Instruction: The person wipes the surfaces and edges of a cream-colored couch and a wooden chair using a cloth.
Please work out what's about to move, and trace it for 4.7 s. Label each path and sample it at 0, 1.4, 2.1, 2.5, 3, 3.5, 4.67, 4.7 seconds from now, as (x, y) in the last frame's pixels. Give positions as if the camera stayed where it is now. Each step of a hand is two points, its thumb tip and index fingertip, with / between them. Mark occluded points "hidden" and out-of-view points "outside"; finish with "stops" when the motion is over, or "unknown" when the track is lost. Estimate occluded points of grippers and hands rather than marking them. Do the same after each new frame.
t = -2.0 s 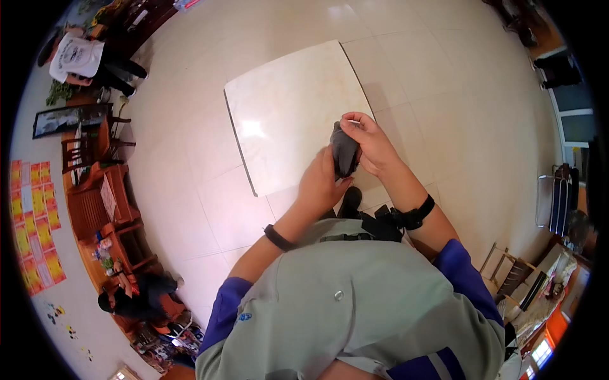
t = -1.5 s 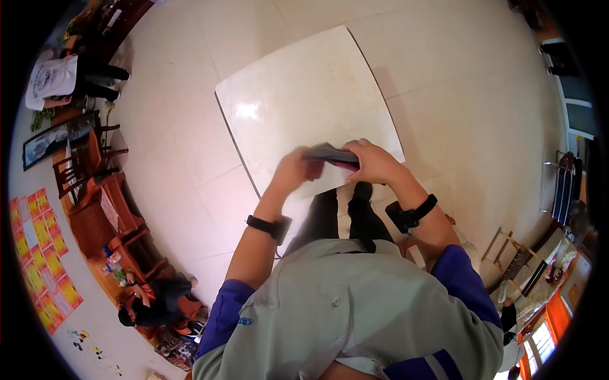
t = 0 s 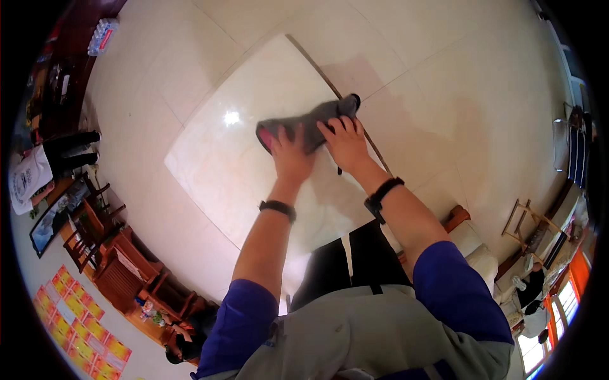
gray and pink cleaning cloth: (310, 126) (355, 189) (291, 227) (350, 180) (285, 228) (292, 142) (309, 209) (308, 208)
left hand: (311, 152)/(301, 125) (342, 208)/(351, 189) (284, 245)/(286, 227) (330, 197)/(342, 179) (285, 249)/(280, 232) (292, 171)/(288, 146) (297, 219)/(302, 210) (296, 218)/(300, 211)
right hand: (330, 139)/(321, 123) (370, 200)/(365, 194) (301, 235)/(301, 231) (373, 185)/(368, 174) (296, 236)/(290, 226) (312, 151)/(300, 135) (322, 217)/(319, 209) (320, 217)/(317, 210)

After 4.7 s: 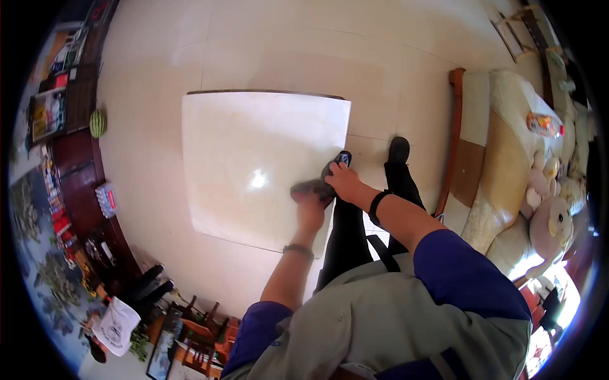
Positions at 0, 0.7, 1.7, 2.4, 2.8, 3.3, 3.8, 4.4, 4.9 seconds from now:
gray and pink cleaning cloth: (323, 185) (409, 139) (505, 184) (489, 205) (486, 190) (491, 242) (495, 256) (495, 261) (484, 252)
left hand: (321, 201)/(321, 194) (385, 140)/(379, 133) (502, 172)/(509, 178) (480, 191)/(488, 204) (483, 171)/(489, 186) (494, 233)/(497, 242) (495, 246)/(498, 254) (496, 253)/(497, 261) (485, 240)/(483, 256)
right hand: (336, 185)/(329, 181) (422, 150)/(430, 137) (500, 213)/(505, 213) (474, 216)/(484, 214) (474, 193)/(484, 195) (482, 243)/(487, 253) (484, 255)/(493, 263) (485, 257)/(489, 267) (470, 251)/(471, 261)

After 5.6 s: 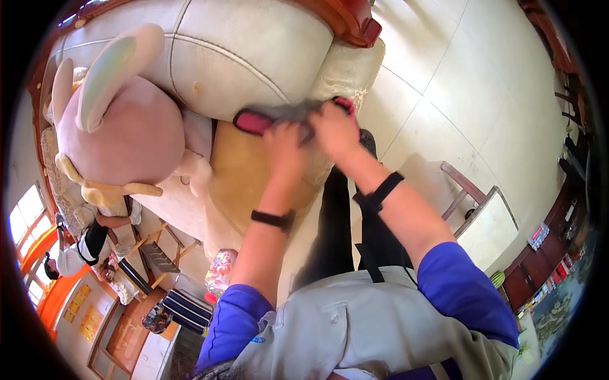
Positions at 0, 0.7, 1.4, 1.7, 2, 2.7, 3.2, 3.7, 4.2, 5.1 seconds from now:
gray and pink cleaning cloth: (295, 117) (278, 160) (283, 183) (279, 238) (280, 239) (244, 251) (257, 247) (242, 241) (259, 250) (241, 243)
left hand: (298, 143)/(296, 123) (285, 180)/(277, 167) (297, 201)/(272, 192) (299, 253)/(282, 245) (294, 251)/(285, 245) (259, 249)/(252, 247) (270, 248)/(266, 241) (248, 248)/(253, 237) (269, 253)/(274, 243) (253, 247)/(257, 237)
right hand: (315, 126)/(314, 122) (297, 171)/(289, 161) (306, 177)/(283, 169) (297, 238)/(274, 238) (292, 230)/(278, 234) (245, 250)/(233, 252) (262, 252)/(252, 251) (240, 242)/(235, 235) (260, 255)/(256, 251) (248, 257)/(239, 251)

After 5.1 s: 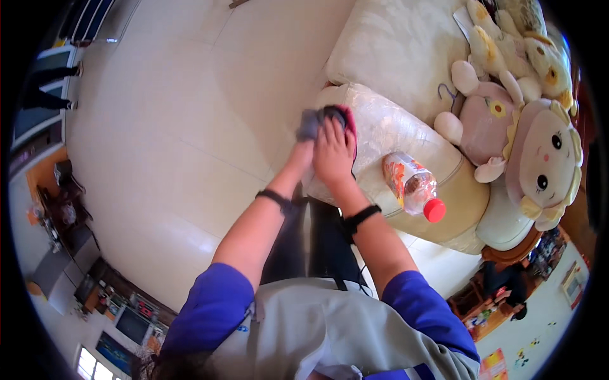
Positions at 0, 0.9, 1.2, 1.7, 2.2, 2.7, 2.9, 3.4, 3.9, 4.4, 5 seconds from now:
gray and pink cleaning cloth: (322, 121) (310, 130) (328, 114) (315, 147) (328, 115) (341, 82) (320, 134) (329, 109) (318, 115) (308, 151) (324, 137)
left hand: (314, 138)/(316, 135) (296, 123)/(312, 128) (323, 101)/(335, 104) (310, 152)/(317, 140) (322, 120)/(338, 90) (340, 90)/(348, 80) (315, 147)/(328, 131) (322, 119)/(338, 101) (312, 126)/(327, 112) (295, 147)/(309, 154) (306, 149)/(325, 131)
right hand: (317, 143)/(321, 125) (301, 145)/(303, 140) (319, 129)/(326, 118) (298, 165)/(308, 159) (307, 133)/(311, 129) (315, 103)/(322, 95) (300, 156)/(305, 152) (307, 124)/(316, 126) (297, 134)/(303, 132) (298, 170)/(306, 173) (301, 159)/(311, 159)

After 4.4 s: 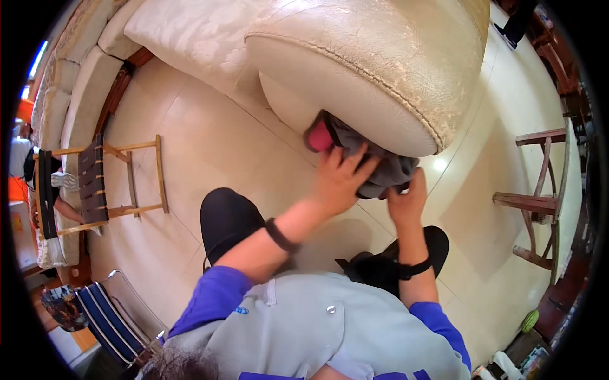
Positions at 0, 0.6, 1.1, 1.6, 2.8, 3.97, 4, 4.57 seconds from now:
gray and pink cleaning cloth: (366, 157) (348, 126) (324, 92) (317, 112) (331, 142) (374, 170) (366, 167) (345, 165)
left hand: (356, 177)/(371, 155) (362, 158)/(338, 122) (347, 119)/(319, 84) (330, 121)/(294, 96) (319, 136)/(317, 123) (359, 170)/(350, 155) (352, 164)/(344, 149) (347, 159)/(341, 149)
right hand: (392, 182)/(398, 169) (376, 170)/(379, 154) (351, 131)/(356, 117) (346, 149)/(336, 131) (345, 163)/(348, 150) (404, 160)/(397, 158) (397, 159)/(392, 156) (358, 168)/(363, 157)

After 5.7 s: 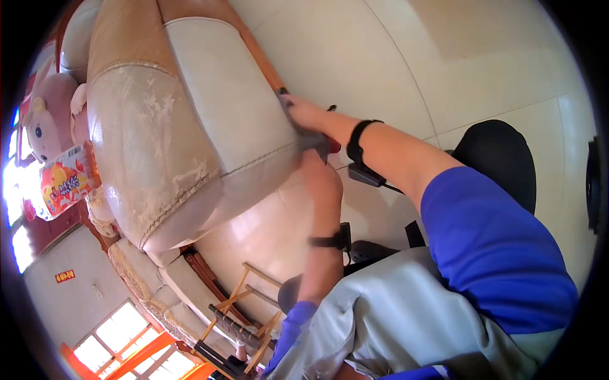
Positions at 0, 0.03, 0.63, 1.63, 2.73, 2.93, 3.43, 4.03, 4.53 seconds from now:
gray and pink cleaning cloth: (312, 139) (310, 142) (317, 149) (292, 151) (271, 167) (272, 163) (310, 140) (294, 146) (347, 108)
left hand: (322, 166)/(308, 152) (323, 167)/(310, 153) (323, 163)/(308, 158) (278, 160)/(277, 158) (266, 174)/(261, 168) (269, 169)/(266, 165) (298, 144)/(296, 144) (290, 147)/(281, 153) (343, 119)/(339, 120)
right hand: (290, 110)/(284, 112) (289, 112)/(281, 113) (313, 129)/(309, 114) (308, 155)/(308, 144) (288, 168)/(282, 155) (291, 164)/(285, 152) (331, 142)/(330, 135) (317, 147)/(305, 141) (370, 109)/(365, 109)

